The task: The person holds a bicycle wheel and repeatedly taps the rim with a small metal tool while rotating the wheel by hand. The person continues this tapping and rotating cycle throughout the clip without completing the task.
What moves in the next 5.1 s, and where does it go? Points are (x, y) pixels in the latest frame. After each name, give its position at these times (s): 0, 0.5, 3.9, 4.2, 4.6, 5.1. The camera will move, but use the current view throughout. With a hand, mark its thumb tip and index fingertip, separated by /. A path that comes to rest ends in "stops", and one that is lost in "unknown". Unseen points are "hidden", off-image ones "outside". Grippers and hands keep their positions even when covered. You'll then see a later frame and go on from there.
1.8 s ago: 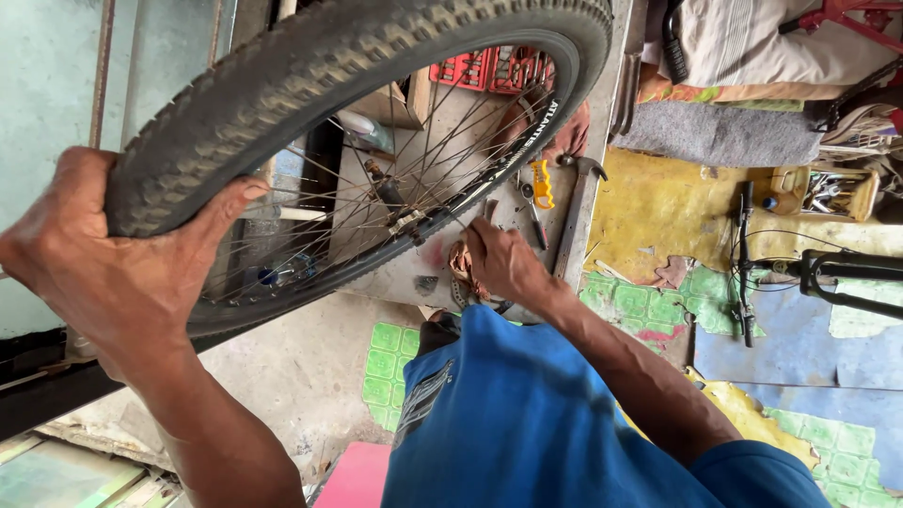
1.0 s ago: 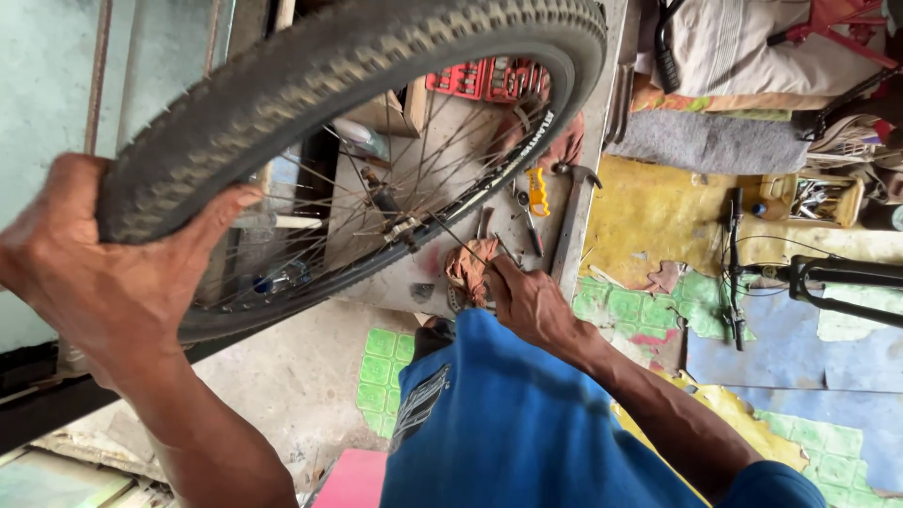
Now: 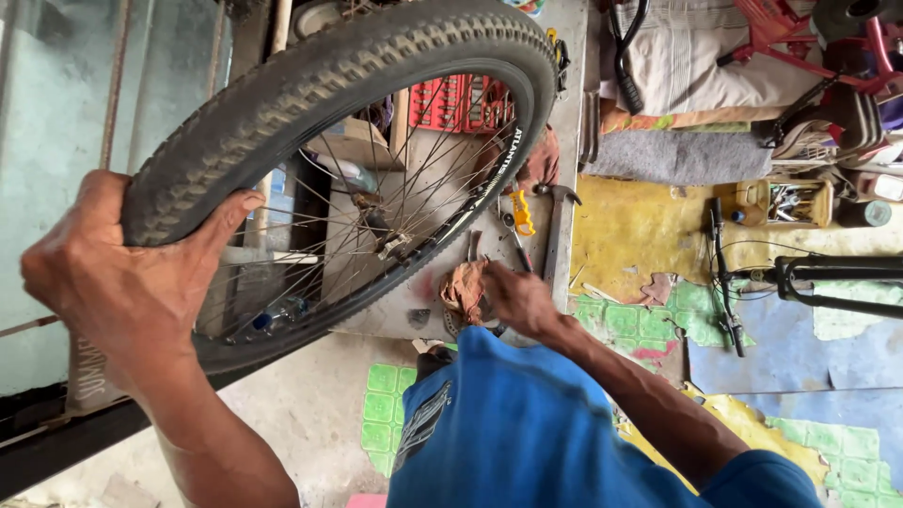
bicycle wheel with black knobby tire: (370, 212) (374, 213) hidden (361, 160) (406, 210) (413, 177)
small crumpled orange rag: (464, 286) (464, 286) hidden hidden (459, 240) (456, 208)
black-handled screwdriver: (492, 283) (531, 297) (526, 282) stops
left hand: (230, 202)/(163, 230) (247, 183)/(170, 204) unknown
right hand: (488, 276)/(487, 270) (518, 224)/(524, 221) (449, 157)/(454, 144) (507, 213)/(512, 210) (467, 230)/(470, 214) (448, 189)/(440, 178)

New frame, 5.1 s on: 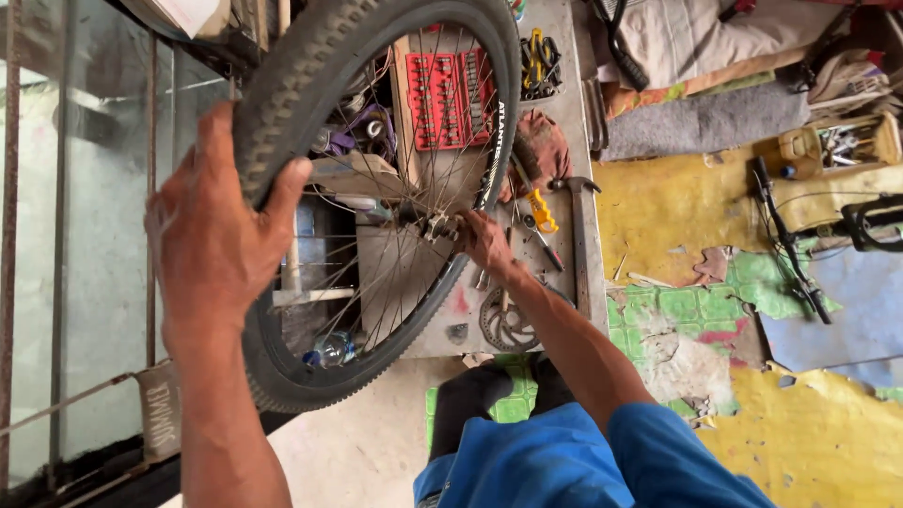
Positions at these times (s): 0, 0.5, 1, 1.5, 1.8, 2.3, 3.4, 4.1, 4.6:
bicycle wheel with black knobby tire: (395, 209) (417, 208) (398, 213) (397, 213) (386, 217) (391, 223) (392, 228) (389, 231) (380, 233)
small crumpled orange rag: (463, 229) (449, 243) (450, 237) (438, 243) (460, 264) (426, 266) (413, 260) (398, 242) (431, 219)
left hand: (305, 161)/(238, 104) (340, 133)/(266, 75) (304, 132)/(238, 85) (307, 136)/(238, 89) (297, 136)/(211, 70) (314, 136)/(236, 87) (339, 143)/(257, 85) (335, 147)/(255, 89) (328, 154)/(248, 101)
right hand: (456, 212)/(446, 204) (450, 229)/(449, 218) (449, 229)/(450, 214) (435, 230)/(430, 220) (460, 247)/(454, 248) (431, 251)/(427, 262) (411, 266)/(406, 247) (400, 257)/(389, 242) (435, 208)/(428, 204)

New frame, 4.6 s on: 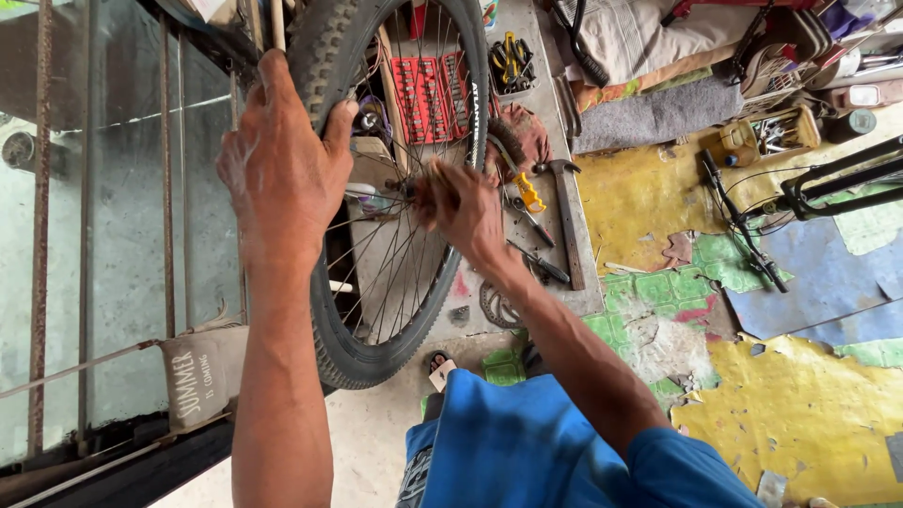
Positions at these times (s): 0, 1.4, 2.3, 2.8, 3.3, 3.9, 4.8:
bicycle wheel with black knobby tire: (398, 186) (384, 194) (400, 191) (419, 193) (420, 194) (417, 194) (411, 189)
small crumpled orange rag: (430, 195) (448, 148) (449, 189) (468, 207) (483, 285) (453, 259) (478, 204)
left hand: (350, 110)/(277, 61) (331, 136)/(256, 88) (357, 135)/(278, 79) (416, 141)/(334, 72) (421, 136)/(337, 69) (401, 135)/(322, 69) (384, 145)/(303, 79)
right hand: (435, 183)/(427, 181) (455, 135)/(442, 135) (462, 205)/(439, 192) (473, 246)/(454, 227) (490, 282)/(485, 267) (459, 249)/(450, 245) (483, 193)/(467, 184)

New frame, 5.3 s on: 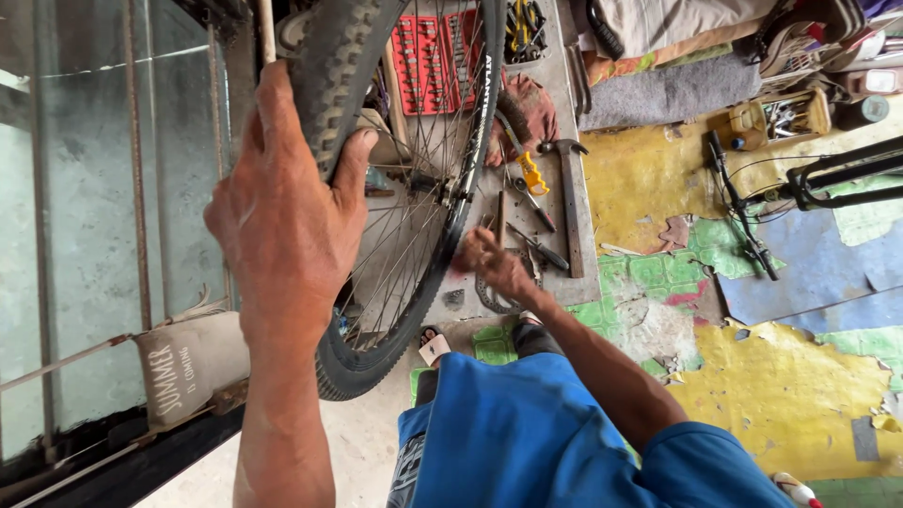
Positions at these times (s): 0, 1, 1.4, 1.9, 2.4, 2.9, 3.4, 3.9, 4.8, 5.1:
bicycle wheel with black knobby tire: (412, 181) (394, 177) (398, 179) (388, 190) (388, 194) (394, 201) (396, 200) (406, 202) (414, 217) (426, 218)
long rusty metal file: (501, 220) (501, 220) (509, 192) (417, 252) (414, 273) (441, 273) (457, 275) (476, 278) (520, 281) (506, 283)
left hand: (369, 137)/(274, 64) (366, 209)/(270, 145) (374, 182)/(276, 110) (381, 113)/(281, 32) (389, 78)/(336, 72) (396, 81)/(356, 79) (395, 78)/(348, 69) (407, 84)/(357, 64) (383, 220)/(293, 153) (376, 267)/(281, 208)
right hand: (467, 251)/(471, 226) (484, 208)/(498, 182) (525, 219)/(527, 193) (525, 243)/(509, 211) (515, 236)/(493, 207) (528, 232)/(500, 205) (525, 231)/(499, 204) (520, 234)/(498, 206) (509, 206)/(518, 180) (509, 211)/(524, 188)

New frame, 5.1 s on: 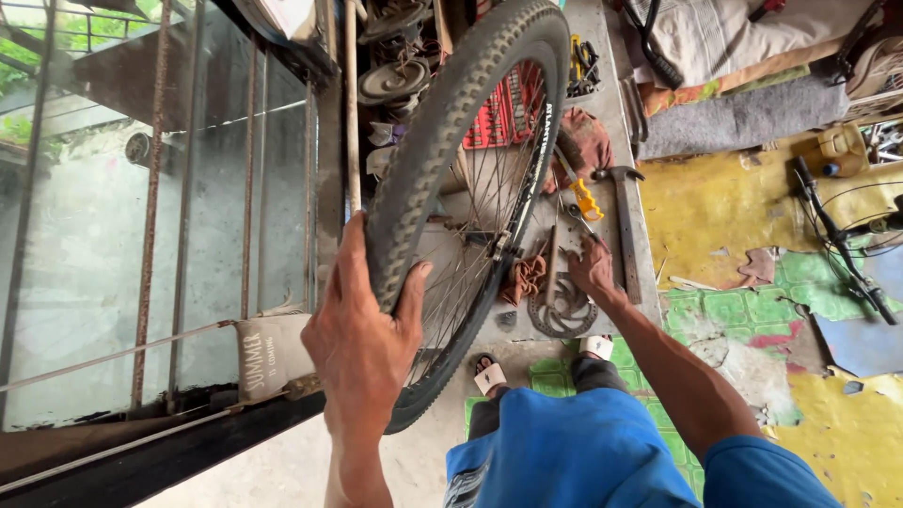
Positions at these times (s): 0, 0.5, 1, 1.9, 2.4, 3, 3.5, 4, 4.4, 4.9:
bicycle wheel with black knobby tire: (468, 226) (464, 235) (467, 245) (641, 200) (613, 207) (502, 199) (394, 217) (408, 201) (465, 155) (485, 143)
black-handled screwdriver: hidden (596, 282) (596, 282) (596, 282) (596, 282) (596, 282) (596, 282) (589, 263) (584, 249) (579, 234)
left hand: (426, 266)/(355, 215) (414, 291)/(348, 244) (403, 352)/(348, 307) (401, 148)/(367, 52) (471, 48)/(457, 20) (460, 39)/(464, 10) (372, 170)/(297, 65) (373, 196)/(320, 85) (455, 255)/(401, 158) (471, 269)/(421, 174)
right hand: (560, 235)/(576, 214) (537, 228)/(539, 213) (562, 123)/(618, 31) (879, 286)/outside (716, 333)/(773, 283) (457, 245)/(508, 177) (505, 283)/(512, 247) (544, 260)/(560, 247) (534, 257)/(549, 248) (559, 252)/(560, 251)

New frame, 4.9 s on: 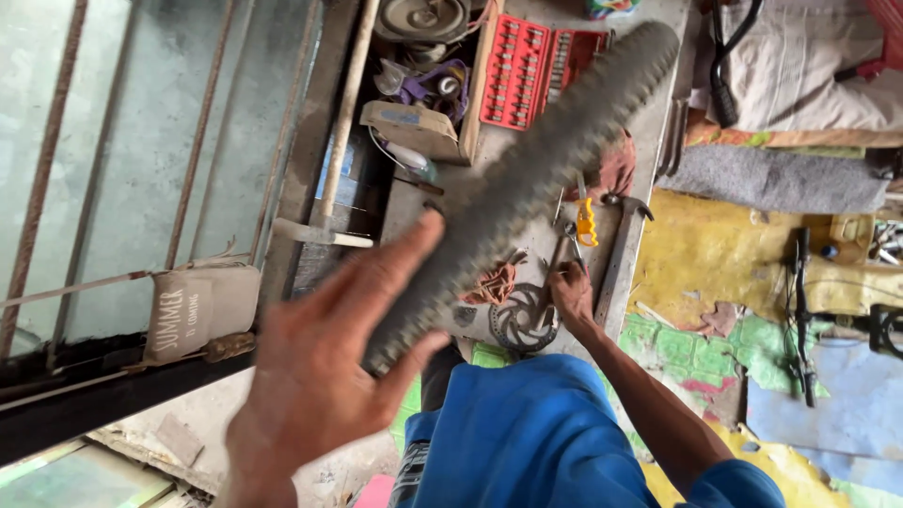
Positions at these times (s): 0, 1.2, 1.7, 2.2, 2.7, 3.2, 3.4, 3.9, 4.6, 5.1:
bicycle wheel with black knobby tire: (519, 198) (459, 191) (457, 187) (451, 191) (462, 189) (451, 185) (452, 178) (444, 190) (449, 183) (447, 176)
black-handled screwdriver: (577, 257) (496, 234) (500, 216) (495, 230) (492, 224) (529, 232) (519, 227) (502, 214) (510, 195) (509, 185)
left hand: (452, 335)/(428, 217) (393, 159)/(354, 60) (404, 153)/(355, 59) (400, 150)/(354, 49) (388, 142)/(348, 44) (415, 165)/(358, 63) (427, 189)/(380, 81) (435, 190)/(397, 71) (398, 121)/(355, 21) (357, 89)/outside
right hand: (551, 265)/(552, 262) (514, 269)/(506, 233) (521, 259)/(509, 221) (515, 266)/(502, 225) (520, 255)/(506, 217) (568, 286)/(547, 243) (560, 279)/(535, 235) (541, 260)/(517, 221) (539, 249)/(524, 210) (531, 233)/(518, 197)

